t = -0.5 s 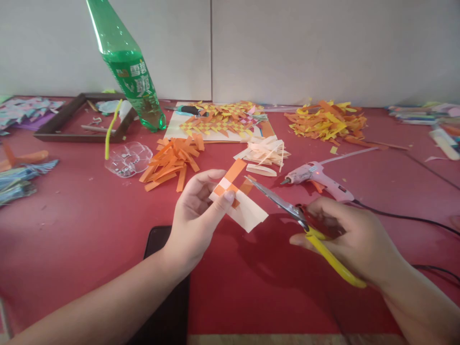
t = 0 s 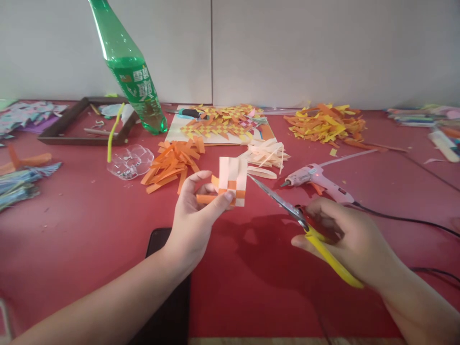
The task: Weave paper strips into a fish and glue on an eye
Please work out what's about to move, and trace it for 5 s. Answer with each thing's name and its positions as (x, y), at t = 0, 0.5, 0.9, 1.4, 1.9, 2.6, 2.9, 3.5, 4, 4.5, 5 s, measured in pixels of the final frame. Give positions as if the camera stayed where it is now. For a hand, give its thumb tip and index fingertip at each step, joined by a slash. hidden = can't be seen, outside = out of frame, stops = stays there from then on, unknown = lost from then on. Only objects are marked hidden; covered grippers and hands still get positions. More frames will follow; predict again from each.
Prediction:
orange and cream woven paper fish: (229, 187) (231, 189) (227, 187) (228, 187) (229, 191) (232, 195) (233, 196) (232, 196) (233, 196) stops
left hand: (229, 190)/(210, 176) (233, 193)/(212, 170) (229, 192)/(210, 169) (232, 189)/(213, 166) (233, 192)/(216, 173) (237, 195)/(220, 180) (237, 196)/(222, 182) (239, 196)/(222, 185) (239, 197)/(222, 185) (238, 197)/(222, 184) (241, 199)/(229, 189)
right hand: (289, 236)/(313, 226) (287, 234)/(316, 225) (287, 232)/(314, 223) (287, 232)/(311, 221) (294, 225)/(313, 216) (294, 226)/(318, 218) (294, 229)/(318, 221) (293, 226)/(315, 218) (294, 225)/(315, 219) (294, 233)/(317, 216) (297, 235)/(319, 218)

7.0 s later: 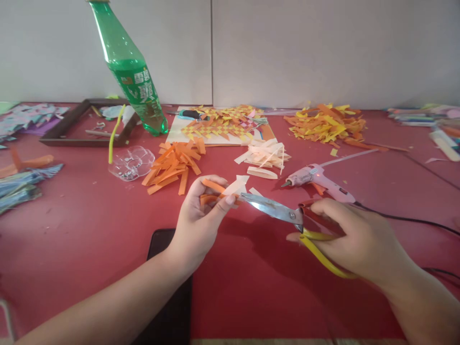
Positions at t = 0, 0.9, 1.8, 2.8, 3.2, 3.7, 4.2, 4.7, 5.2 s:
orange and cream woven paper fish: (229, 192) (233, 195) (232, 197) (233, 197) (234, 198) (235, 199) (235, 198) (230, 195) (225, 193)
left hand: (233, 193)/(224, 187) (237, 198)/(219, 193) (238, 198)/(220, 195) (240, 198)/(226, 192) (241, 200)/(227, 194) (242, 202)/(228, 194) (242, 200)/(228, 196) (235, 194)/(223, 193) (227, 187)/(215, 189)
right hand: (294, 227)/(317, 218) (297, 225)/(318, 217) (296, 227)/(317, 221) (294, 236)/(316, 214) (294, 235)/(316, 219) (298, 238)/(317, 215) (298, 241)/(318, 214) (298, 223)/(322, 211) (290, 233)/(310, 221)

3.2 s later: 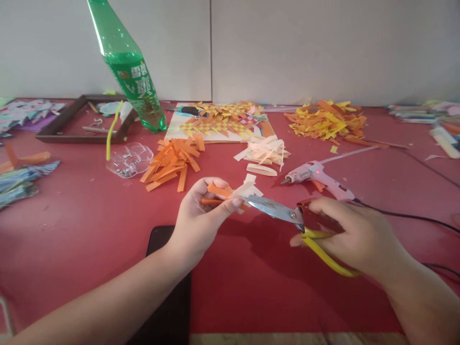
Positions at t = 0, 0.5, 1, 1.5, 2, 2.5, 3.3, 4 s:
scissors with yellow and red handles: (300, 220) (303, 220) (303, 219) (306, 213) (293, 219) (284, 234) (286, 249) (277, 232)
orange and cream woven paper fish: (233, 195) (234, 196) (235, 195) (230, 191) (224, 190) (227, 195) (249, 217) (237, 188)
left hand: (240, 197)/(226, 190) (241, 198)/(228, 190) (242, 197)/(227, 193) (234, 191)/(222, 190) (226, 184)/(214, 186) (232, 187)/(230, 191) (263, 217)/(254, 222) (233, 190)/(216, 182)
right hand: (294, 232)/(315, 215) (297, 235)/(316, 212) (297, 237)/(318, 211) (297, 220)/(321, 207) (289, 230)/(309, 218) (293, 240)/(292, 224) (268, 216)/(265, 220) (300, 234)/(297, 240)

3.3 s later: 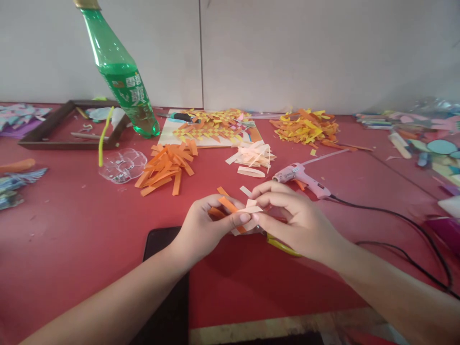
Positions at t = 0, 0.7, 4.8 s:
scissors with yellow and red handles: (273, 241) (266, 229) hidden
orange and cream woven paper fish: (241, 215) (229, 189) (219, 183)
left hand: (252, 214)/(244, 219) (225, 191)/(210, 185) (222, 187)/(214, 187)
right hand: (257, 213)/(254, 217) (286, 229)/(283, 234) unknown

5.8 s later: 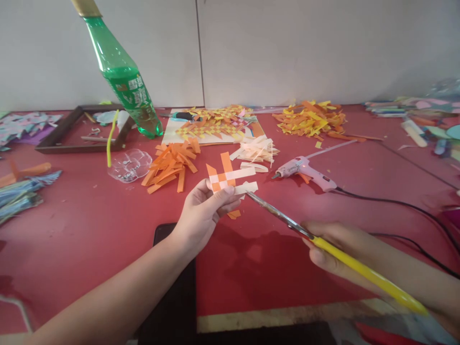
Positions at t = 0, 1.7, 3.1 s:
scissors with yellow and red handles: (313, 239) (309, 235) (322, 233)
right hand: (301, 252)/(322, 258) (296, 244)/(321, 251) (313, 241)/(329, 252)

